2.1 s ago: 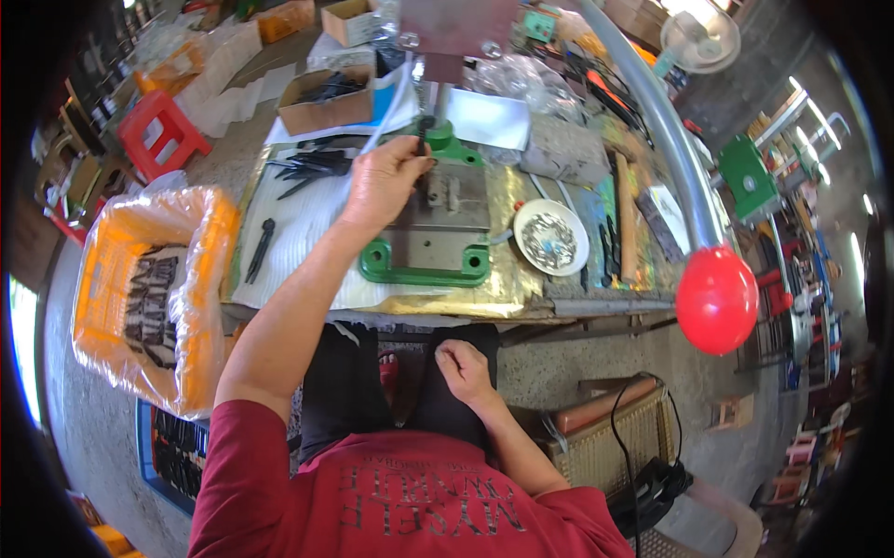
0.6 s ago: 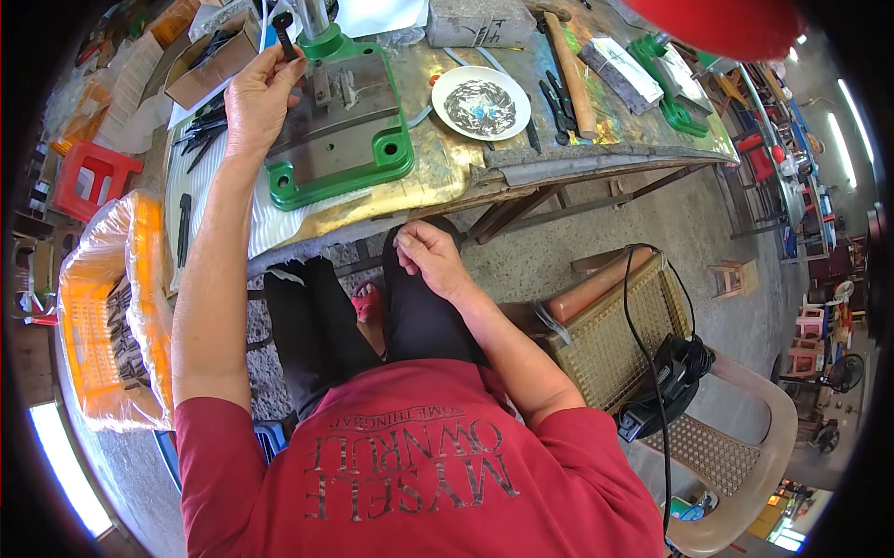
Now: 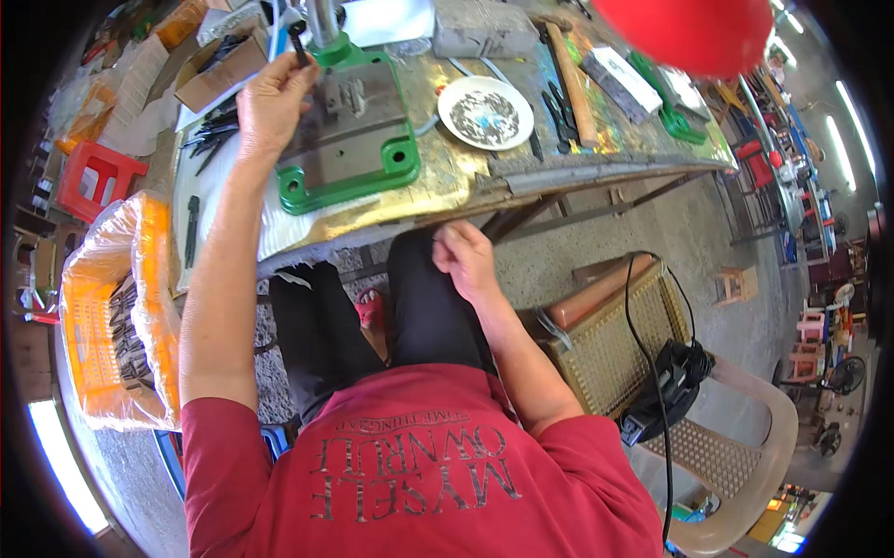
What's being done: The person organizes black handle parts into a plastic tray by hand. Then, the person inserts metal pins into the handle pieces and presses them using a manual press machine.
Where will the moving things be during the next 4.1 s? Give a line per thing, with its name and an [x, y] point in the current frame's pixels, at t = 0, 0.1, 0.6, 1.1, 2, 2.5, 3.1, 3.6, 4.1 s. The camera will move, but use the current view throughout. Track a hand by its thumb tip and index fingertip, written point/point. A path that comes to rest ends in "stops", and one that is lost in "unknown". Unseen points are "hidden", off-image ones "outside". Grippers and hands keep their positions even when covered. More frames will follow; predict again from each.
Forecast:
black handle piece: [300, 50] [308, 54] [324, 64] [330, 62] [333, 56] stops
press lever with red ball knob: [684, 28] [684, 28] [684, 28] [684, 28] [684, 28] [684, 28] [684, 28] [693, 103] [758, 101]
left hand: [312, 68]/[313, 59] [318, 70]/[320, 64] [329, 76]/[330, 65] stops
right hand: [448, 230]/[442, 236] [471, 225]/[463, 231] [466, 280]/[472, 282] [478, 242]/[479, 242] [483, 246]/[480, 248] [488, 253]/[487, 253] unknown

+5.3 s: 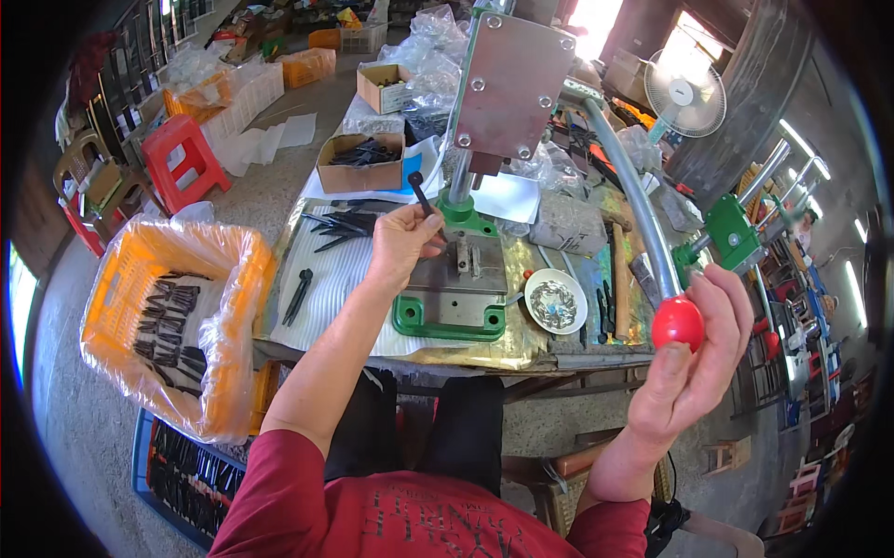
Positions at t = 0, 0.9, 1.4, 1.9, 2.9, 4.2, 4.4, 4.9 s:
black handle piece: [425, 205] [395, 220] [415, 220] [446, 213] [456, 221] [470, 218] [466, 222] [439, 202]
press lever with red ball knob: [677, 325] [684, 331] [684, 331] [684, 331] [684, 331] [576, 325] [596, 342] [670, 329]
left hand: [442, 218]/[443, 215] [410, 227]/[412, 228] [430, 230]/[429, 222] [454, 230]/[451, 224] [457, 234]/[453, 226] [467, 236]/[461, 227] [464, 242]/[456, 236] [449, 215]/[448, 216]
right hand: [669, 346]/[705, 275] [631, 364]/[631, 345] [618, 362]/[618, 341] [610, 367]/[610, 349] [610, 368]/[611, 350] [563, 321]/[564, 325] [592, 334]/[587, 332] [699, 321]/[666, 295]

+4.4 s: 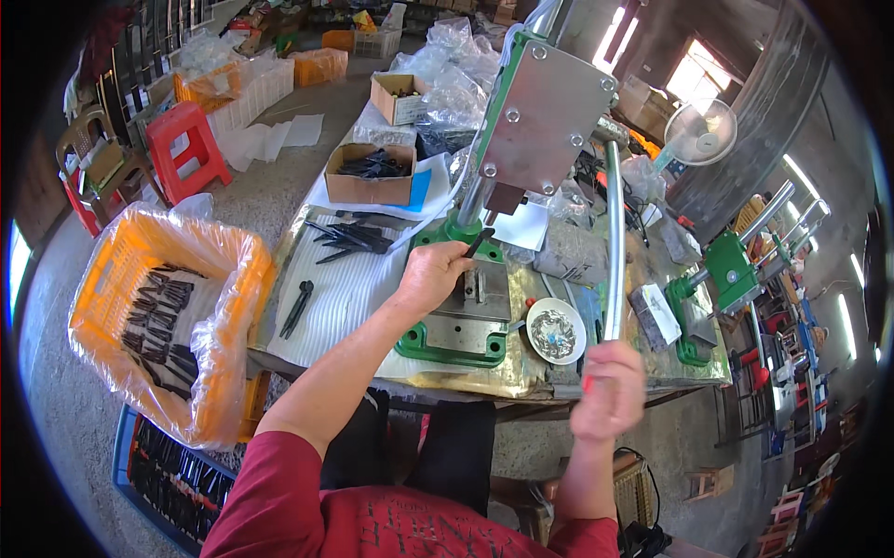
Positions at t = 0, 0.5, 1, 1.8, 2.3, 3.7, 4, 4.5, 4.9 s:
black handle piece: [476, 244] [451, 221] [410, 234] [365, 264] hidden [391, 301] [388, 303] [393, 308] [415, 332]
press lever with red ball knob: [603, 379] [683, 378] stops
left hand: [473, 264]/[465, 257] [460, 236]/[459, 236] [423, 241]/[426, 243] [379, 274]/[385, 267] unknown
right hand: [600, 372]/[595, 368] [710, 373]/[680, 343] [704, 384]/[704, 327] [635, 403]/[637, 374] [599, 398]/[597, 375] [476, 356]/[470, 353] [473, 357]/[463, 352] [462, 350]/[454, 347] [443, 345]/[432, 341]

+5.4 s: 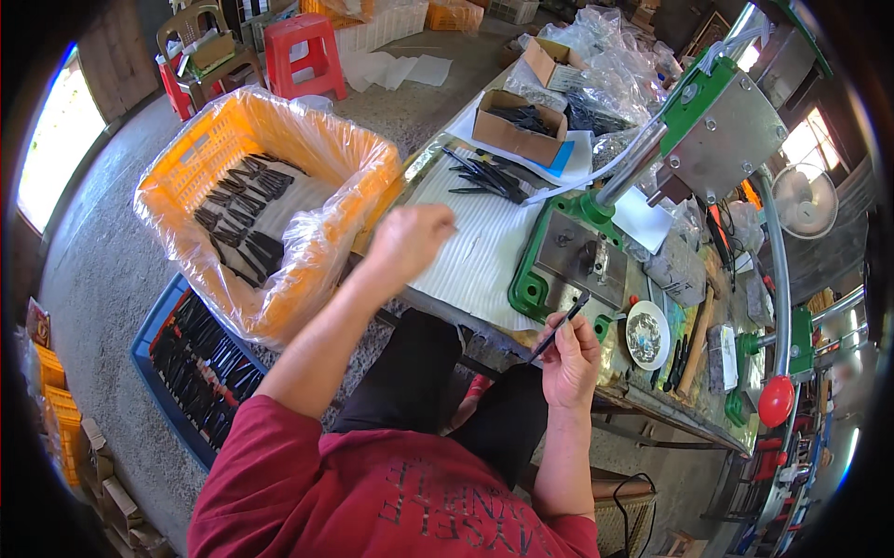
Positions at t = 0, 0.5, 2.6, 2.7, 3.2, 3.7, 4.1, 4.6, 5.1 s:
black handle piece: [559, 328] [548, 328] [570, 300] [571, 300] [572, 299] [574, 297] [571, 296] [574, 296] hidden
black handle piece: [418, 227] [421, 227] [565, 294] [566, 295] [571, 295] [572, 294] [571, 293] hidden hidden
left hand: [453, 236]/[450, 227] [421, 238]/[408, 226] [555, 304]/[562, 293] [555, 304]/[562, 293] [561, 303]/[568, 290] stops
right hand: [563, 322]/[558, 321] [554, 325]/[550, 327] [573, 305]/[565, 306] [574, 304]/[566, 306] unknown

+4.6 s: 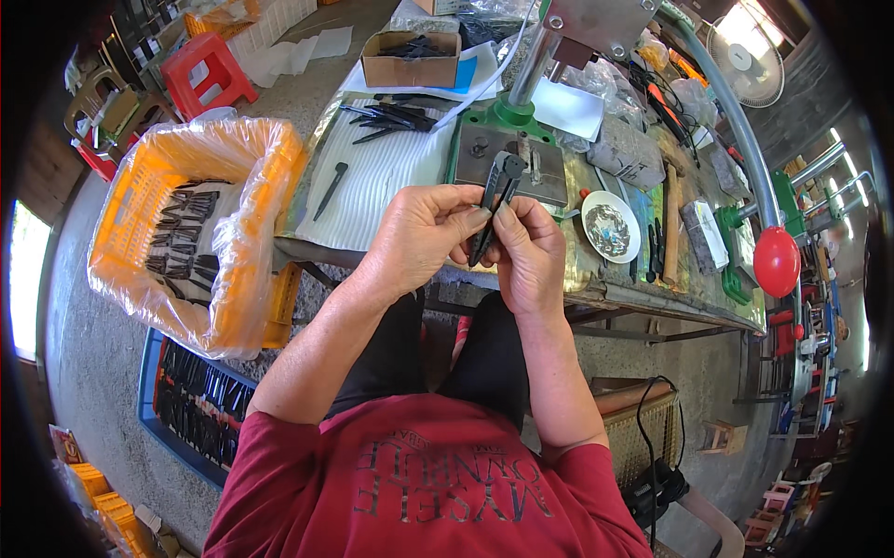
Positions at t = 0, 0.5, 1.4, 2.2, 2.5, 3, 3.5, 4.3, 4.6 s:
black handle piece: [499, 204] hidden hidden hidden [507, 202] [506, 200] [524, 166] [480, 198] [469, 225]
black handle piece: hidden hidden [493, 197] [496, 196] [498, 195] [498, 193] [514, 158] [469, 191] [326, 162]

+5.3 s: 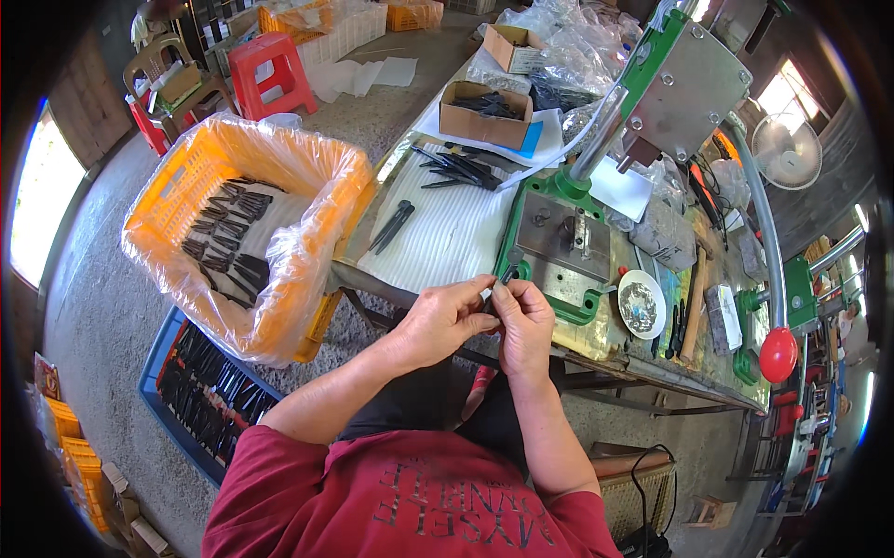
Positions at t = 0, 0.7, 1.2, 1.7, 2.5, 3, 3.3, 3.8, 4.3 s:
black handle piece: [497, 286] [460, 232] [451, 239] stops
black handle piece: hidden hidden hidden [432, 157] [535, 342] [501, 335] [499, 341] stops
left hand: [487, 317]/[491, 281] [453, 239]/[441, 238] [449, 179]/[452, 174] [438, 190]/[436, 184] [519, 361]/[528, 347] [503, 353]/[499, 354] [498, 358]/[501, 356] stops
right hand: [502, 286]/[500, 291] [514, 317]/[505, 314] [521, 325]/[510, 323] [513, 329]/[501, 328] [542, 344]/[543, 333] [645, 313]/[648, 309] [632, 310]/[635, 310] [638, 310]/[640, 308] [635, 303]/[637, 301]

